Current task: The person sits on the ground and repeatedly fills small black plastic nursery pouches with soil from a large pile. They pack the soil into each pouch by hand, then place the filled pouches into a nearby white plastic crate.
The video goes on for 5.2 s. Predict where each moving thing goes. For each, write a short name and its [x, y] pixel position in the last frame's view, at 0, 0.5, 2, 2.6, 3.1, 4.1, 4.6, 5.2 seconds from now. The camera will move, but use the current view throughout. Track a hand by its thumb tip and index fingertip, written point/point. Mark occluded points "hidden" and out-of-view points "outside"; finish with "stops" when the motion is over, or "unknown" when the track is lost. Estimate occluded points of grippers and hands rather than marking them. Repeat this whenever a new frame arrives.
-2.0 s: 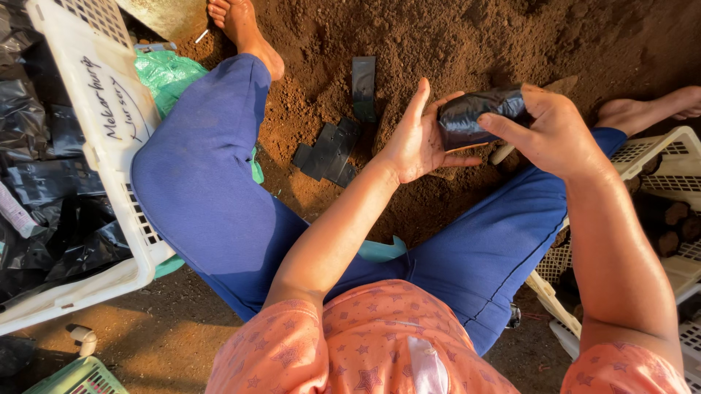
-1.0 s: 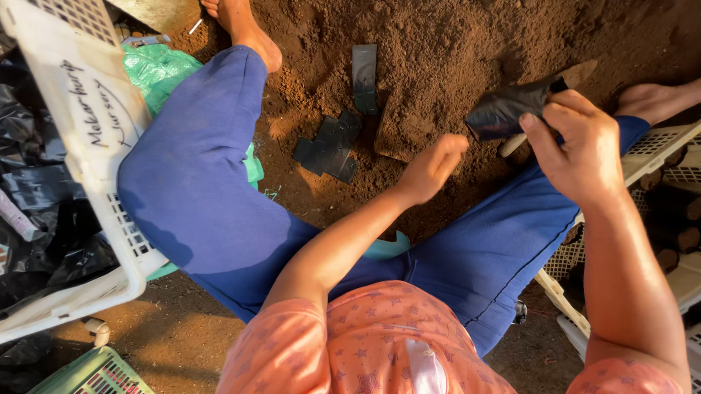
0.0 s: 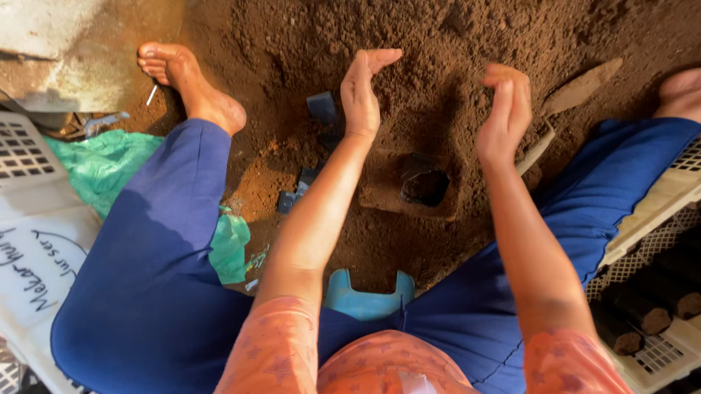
black plastic nursery pouch: [424, 183] [424, 183] [428, 171] [429, 161] [425, 171] [413, 153] [410, 167] [420, 172]
left hand: [362, 57]/[395, 60] [469, 74]/[477, 79] [409, 172]/[401, 161] [407, 167]/[416, 146] [407, 168]/[417, 151] [409, 165]/[417, 176] [404, 161]/[397, 166] [405, 160]/[392, 163]
right hand: [507, 81]/[488, 82] [507, 85]/[477, 79] [481, 139]/[461, 152] [444, 193]/[461, 179] [436, 205]/[430, 166] [435, 176]/[432, 173] [419, 196]/[418, 178] [433, 170]/[448, 181]

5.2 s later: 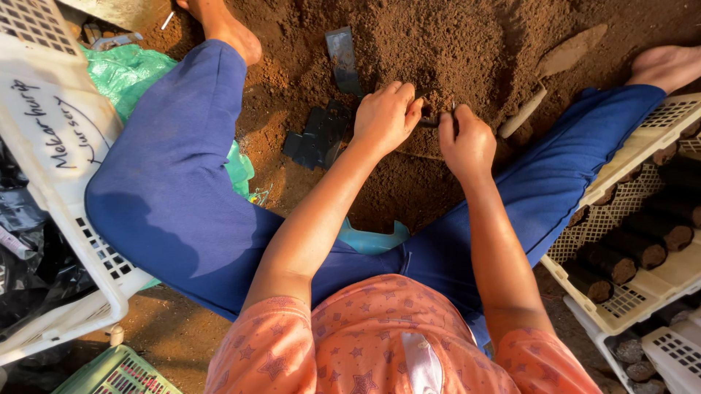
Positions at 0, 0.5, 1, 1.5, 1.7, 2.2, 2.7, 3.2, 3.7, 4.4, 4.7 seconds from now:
black plastic nursery pouch: [432, 114] [439, 111] [432, 130] [433, 117] [430, 114] [428, 117] [428, 117] [430, 111] [430, 116] [440, 112] [439, 125]
left hand: [419, 101]/[404, 104] [418, 106]/[406, 119] [399, 104]/[393, 116] [420, 128]/[432, 120] [415, 126]/[431, 104] [394, 103]/[396, 90] [413, 116]/[401, 122] [410, 110]/[404, 115] [409, 112]/[402, 123] [400, 66]/[454, 90] [402, 71]/[468, 112]
right hand: [445, 114]/[458, 126] [464, 113]/[470, 132] [458, 49]/[480, 34] [506, 46]/[494, 46] [503, 61]/[481, 65] [480, 75]/[485, 72] [460, 96]/[464, 108] [453, 105]/[460, 123] [454, 113]/[460, 132] [532, 76]/[501, 74] [436, 150]/[439, 76]

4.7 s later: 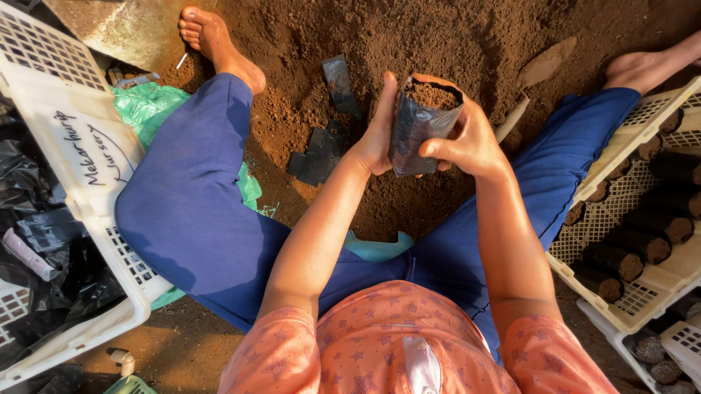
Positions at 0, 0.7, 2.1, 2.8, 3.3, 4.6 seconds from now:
black plastic nursery pouch: [423, 127] [417, 115] [402, 129] [424, 132] [685, 219] outside
left hand: [384, 81]/[450, 114] [348, 83]/[417, 82] [376, 103]/[373, 98] [413, 136]/[401, 145] [466, 137]/[453, 147] [440, 156]/[425, 165]
right hand: [420, 148]/[419, 83] [416, 151]/[449, 98] [440, 113]/[435, 113] [441, 129]/[447, 137] outside [659, 189]/[678, 165]

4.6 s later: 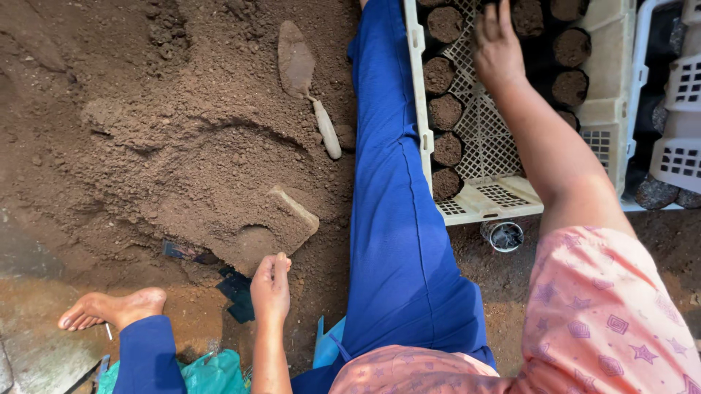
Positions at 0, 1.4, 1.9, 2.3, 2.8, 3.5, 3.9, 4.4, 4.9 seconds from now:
black plastic nursery pouch: hidden [252, 320] [175, 329] [188, 322] [152, 354] [148, 336] [152, 335] [153, 327] [156, 326]
left hand: [282, 255]/[287, 264] [130, 356]/[117, 353] [188, 362]/[175, 334] [160, 366]/[137, 363] [129, 390]/outside [151, 339]/[139, 369] [148, 333]/[142, 363] [159, 330]/[127, 353] [154, 327]/[151, 358]
right hand: [480, 60]/[470, 29] [253, 307]/[239, 304] [183, 319]/[175, 313] [197, 302]/[199, 299] [185, 319]/[187, 321] [159, 317]/[162, 319] [166, 320]/[168, 330] [169, 314]/[164, 302] [167, 310]/[172, 316]

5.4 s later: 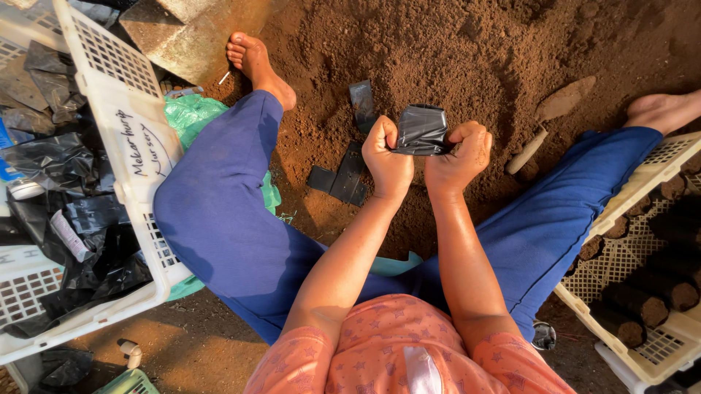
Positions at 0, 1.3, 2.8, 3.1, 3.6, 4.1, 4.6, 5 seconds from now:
black plastic nursery pouch: [421, 131] [430, 145] [447, 85] [433, 97] [422, 117] [420, 144] [426, 131] [422, 131]
left hand: [406, 130]/[389, 145] [415, 139]/[436, 136] [432, 103]/[449, 65] [427, 95]/[434, 83] [398, 118]/[426, 100] [404, 145]/[423, 142] [405, 141]/[422, 123] [407, 137]/[420, 117]
right hand: [437, 134]/[452, 141] [536, 100]/[521, 116] [463, 104]/[453, 90] [439, 126]/[441, 121] [415, 170]/[414, 163] [431, 101]/[450, 78] [498, 84]/[485, 87] [452, 85]/[448, 98]

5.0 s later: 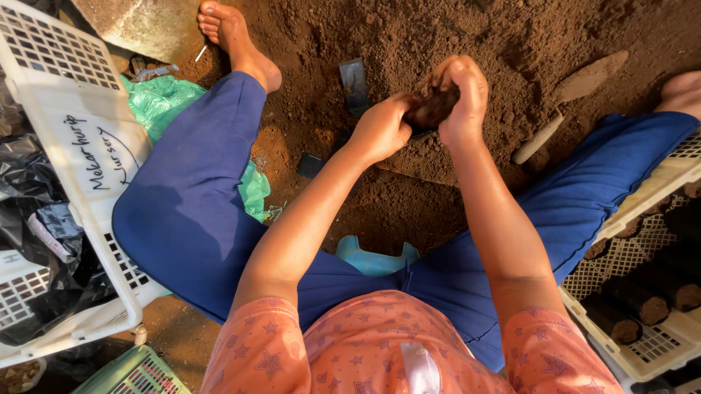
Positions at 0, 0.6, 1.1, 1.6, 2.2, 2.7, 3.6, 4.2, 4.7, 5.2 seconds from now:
black plastic nursery pouch: [421, 120] [419, 116] [435, 112] [436, 123] [464, 121] [461, 122] [459, 166] [444, 156] [444, 156] [444, 150]
left hand: [404, 127]/[419, 104] [402, 120]/[423, 102] [379, 84]/[423, 84] [360, 86]/[428, 95] [394, 91]/[456, 102] [375, 88]/[451, 85] [428, 155]/[439, 132] [437, 45]/[413, 29] [472, 104]/[469, 96] [430, 141]/[455, 137]
right hand: [454, 68]/[449, 83] [402, 145]/[413, 127] [435, 122]/[439, 112] [447, 131]/[451, 119] [471, 130]/[474, 117] [474, 117]/[478, 115] [469, 170]/[479, 173] [501, 54]/[514, 44] [537, 72]/[507, 66] [534, 91]/[501, 82]

